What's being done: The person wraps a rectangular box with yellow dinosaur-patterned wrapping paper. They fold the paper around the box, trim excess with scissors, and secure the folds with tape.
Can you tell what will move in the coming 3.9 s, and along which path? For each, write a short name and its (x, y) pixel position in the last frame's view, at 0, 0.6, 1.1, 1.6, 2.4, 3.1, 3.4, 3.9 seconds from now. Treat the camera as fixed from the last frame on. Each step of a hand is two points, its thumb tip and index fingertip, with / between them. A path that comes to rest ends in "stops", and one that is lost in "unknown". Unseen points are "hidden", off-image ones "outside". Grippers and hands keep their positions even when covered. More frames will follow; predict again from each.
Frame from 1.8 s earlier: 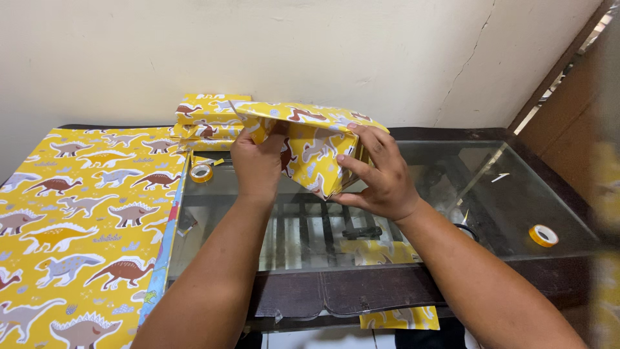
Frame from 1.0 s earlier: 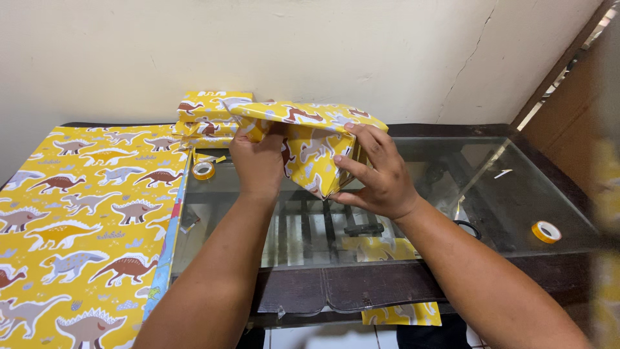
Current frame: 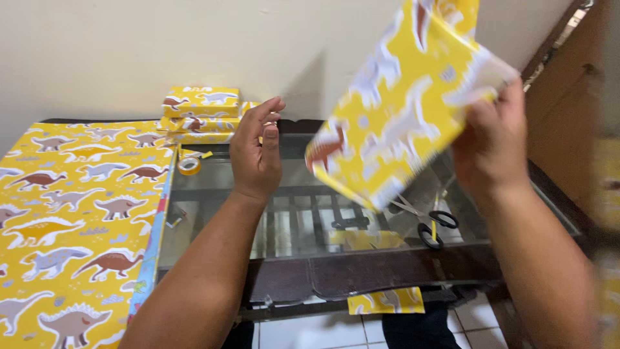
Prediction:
box in yellow dinosaur wrapping paper: (407, 111) (458, 326) outside outside outside outside stops
left hand: (273, 127)/(275, 102) (346, 312)/(351, 305) outside outside outside outside outside outside
right hand: (475, 107)/(481, 69) outside/(504, 321) outside outside outside outside outside outside

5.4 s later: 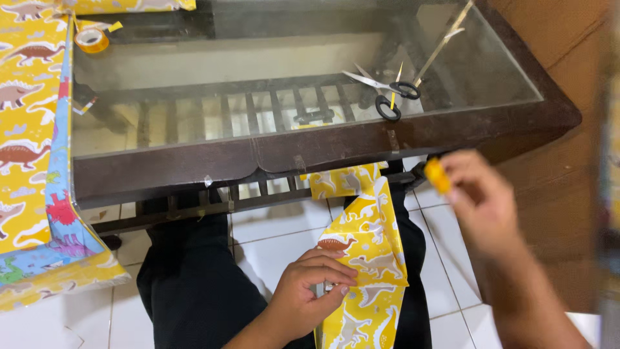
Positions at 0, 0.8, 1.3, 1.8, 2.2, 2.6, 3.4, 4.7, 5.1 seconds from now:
box in yellow dinosaur wrapping paper: (366, 273) (365, 277) (367, 276) (369, 274) (368, 275) (369, 276) (376, 274) stops
yellow tape roll: (438, 176) (382, 294) (377, 292) (376, 289) (380, 290) (389, 294) (409, 311) (391, 304) (395, 309)
left hand: (345, 287)/(352, 284) (353, 300)/(356, 276) (371, 307)/(369, 279) (363, 298)/(362, 288) (361, 293)/(361, 285) (360, 291)/(359, 275) (359, 302)/(357, 283) (364, 302)/(363, 285) (365, 304)/(369, 283)
right hand: (447, 195)/(448, 186) (386, 309)/(383, 301) (377, 310)/(378, 299) (375, 309)/(377, 296) (375, 305)/(384, 300) (376, 307)/(393, 308) (412, 328)/(402, 315) (397, 320)/(390, 310) (403, 320)/(399, 324)

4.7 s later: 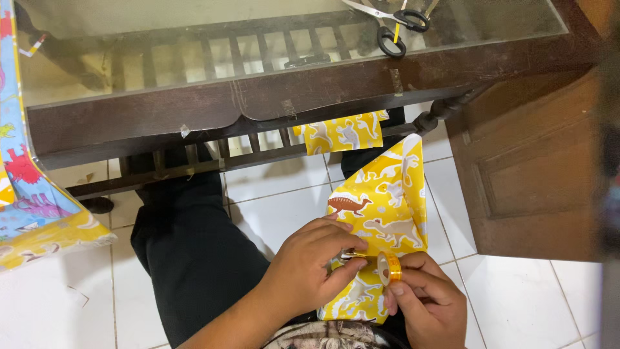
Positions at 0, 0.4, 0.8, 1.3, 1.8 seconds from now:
yellow tape roll: (389, 269) (393, 274) (385, 277) (381, 280) (377, 286)
left hand: (361, 268)/(360, 250) (362, 270)/(367, 248) (360, 270)/(374, 257) stops
right hand: (396, 284)/(389, 275) (402, 284)/(397, 289) (394, 288)/(388, 292) (387, 296)/(381, 295) (384, 295)/(382, 305)

